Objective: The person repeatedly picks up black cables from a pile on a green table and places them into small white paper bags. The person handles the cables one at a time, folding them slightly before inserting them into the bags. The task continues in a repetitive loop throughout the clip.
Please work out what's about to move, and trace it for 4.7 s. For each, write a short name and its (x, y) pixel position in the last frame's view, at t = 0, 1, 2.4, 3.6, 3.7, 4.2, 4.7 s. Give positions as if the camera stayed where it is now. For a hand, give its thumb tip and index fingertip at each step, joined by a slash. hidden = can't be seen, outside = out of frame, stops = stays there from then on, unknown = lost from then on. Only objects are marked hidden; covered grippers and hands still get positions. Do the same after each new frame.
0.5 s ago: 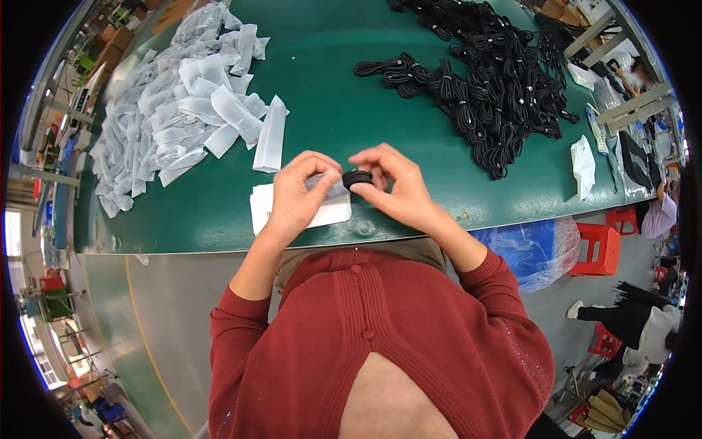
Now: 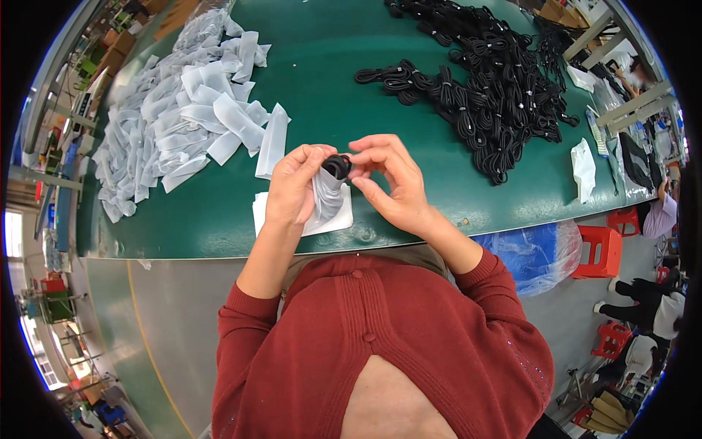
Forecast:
coiled black cable: (335, 172) (349, 181) hidden hidden hidden hidden hidden
small white bag: (326, 198) (344, 214) (201, 155) stops
coiled black cable: hidden hidden (464, 111) (368, 209) (364, 205) (324, 154) hidden
small white bag: hidden hidden (315, 210) (326, 216) (326, 212) (311, 168) (246, 128)
left hand: (317, 149)/(327, 153) (327, 160)/(335, 167) (308, 181)/(301, 166) (341, 210)/(338, 207) (334, 203)/(332, 200) (315, 150)/(313, 151) (246, 141)/(241, 127)
right hand: (355, 179)/(353, 161) (367, 167)/(373, 163) (466, 119)/(475, 107) (361, 202)/(357, 199) (355, 210)/(348, 197) (340, 165)/(335, 144) (433, 95)/(451, 82)

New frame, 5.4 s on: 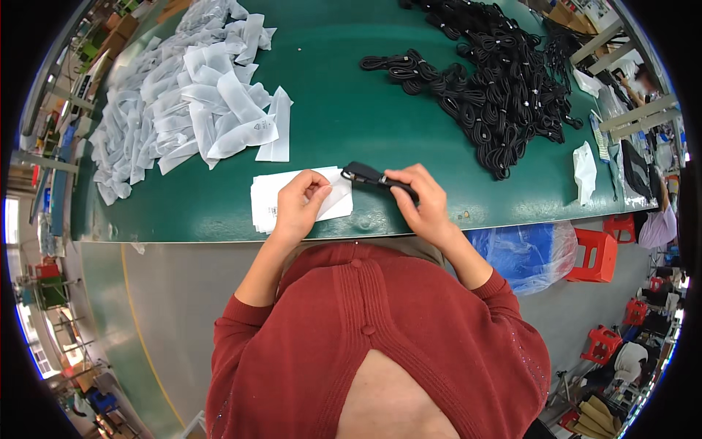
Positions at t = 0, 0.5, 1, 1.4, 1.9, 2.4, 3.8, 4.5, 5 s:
coiled black cable: (378, 180) (373, 197) hidden hidden hidden hidden hidden hidden hidden
small white bag: (324, 191) (325, 194) (257, 127) (235, 139) stops
coiled black cable: hidden hidden hidden (447, 97) (378, 164) (363, 195) (355, 196) (282, 112) (318, 107)
small white bag: hidden hidden (303, 196) (303, 196) (300, 198) (307, 198) (314, 198) (287, 132) (319, 136)
coiled black cable: hidden hidden hidden hidden (448, 117) (448, 117) (448, 117) (446, 113) (419, 135)
left hand: (328, 190)/(324, 189) (338, 196)/(336, 193) (219, 111)/(223, 100) (337, 193)/(333, 176) (337, 194)/(333, 187) (331, 191)/(327, 188) (338, 190)/(337, 186) (261, 94)/(271, 97) (294, 88)/(307, 91)
right hand: (394, 187)/(390, 173) (373, 195)/(374, 186) (433, 100)/(432, 86) (447, 103)/(454, 96) (386, 172)/(389, 159) (379, 200)/(373, 185) (370, 199)/(364, 183) (449, 124)/(448, 102) (403, 125)/(395, 111)

